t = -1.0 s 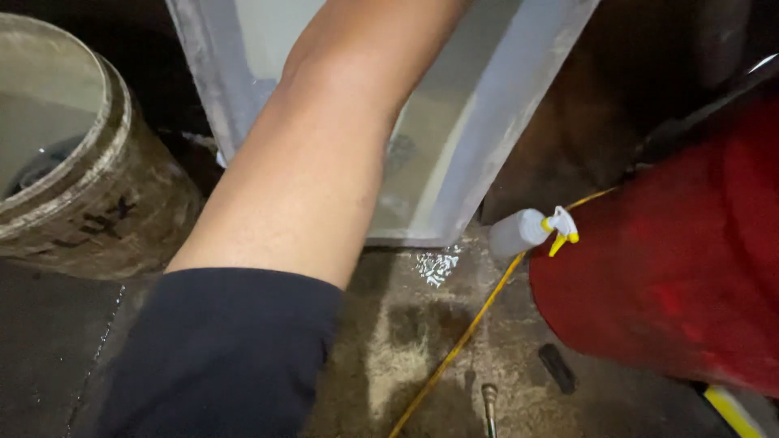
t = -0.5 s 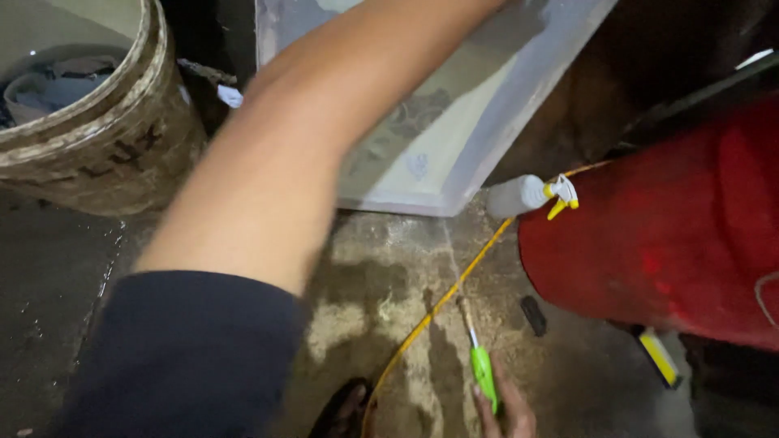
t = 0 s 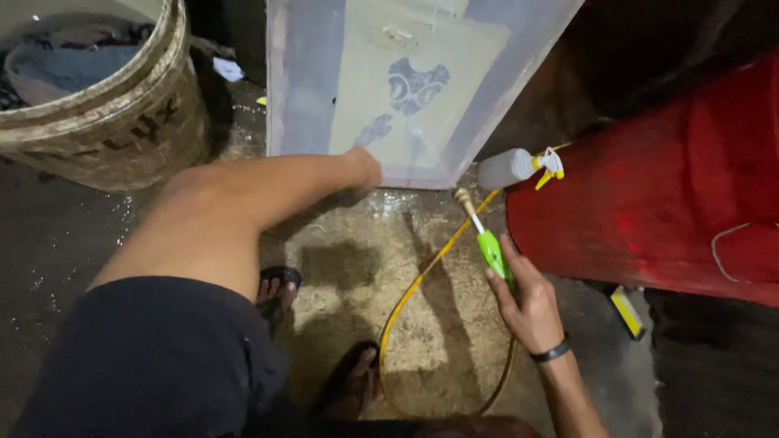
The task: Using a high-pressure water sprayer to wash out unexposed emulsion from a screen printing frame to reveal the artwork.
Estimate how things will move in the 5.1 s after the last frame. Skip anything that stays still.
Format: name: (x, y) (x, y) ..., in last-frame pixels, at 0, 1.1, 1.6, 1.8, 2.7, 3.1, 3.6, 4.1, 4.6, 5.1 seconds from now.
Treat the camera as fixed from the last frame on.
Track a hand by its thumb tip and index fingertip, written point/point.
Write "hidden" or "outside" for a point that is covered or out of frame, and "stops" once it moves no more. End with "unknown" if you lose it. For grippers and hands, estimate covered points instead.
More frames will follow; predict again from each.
green-handled spray wand with brass nozzle and yellow hose: (487, 243) (493, 161) (493, 159) (493, 157) (488, 157) (487, 157) (488, 157) (481, 159) stops
left hand: (358, 192)/(367, 184) (409, 131)/(423, 102) (415, 132)/(427, 97) (415, 133)/(427, 98) (415, 132)/(425, 96) (416, 132)/(425, 97) (419, 132)/(420, 102) (409, 142)/(401, 123) stops
right hand: (490, 274)/(502, 235) (488, 191)/(513, 158) (489, 189)/(512, 157) (489, 188)/(512, 154) (486, 187)/(509, 155) (484, 186)/(506, 154) (485, 187)/(507, 153) (476, 188)/(494, 157) stops

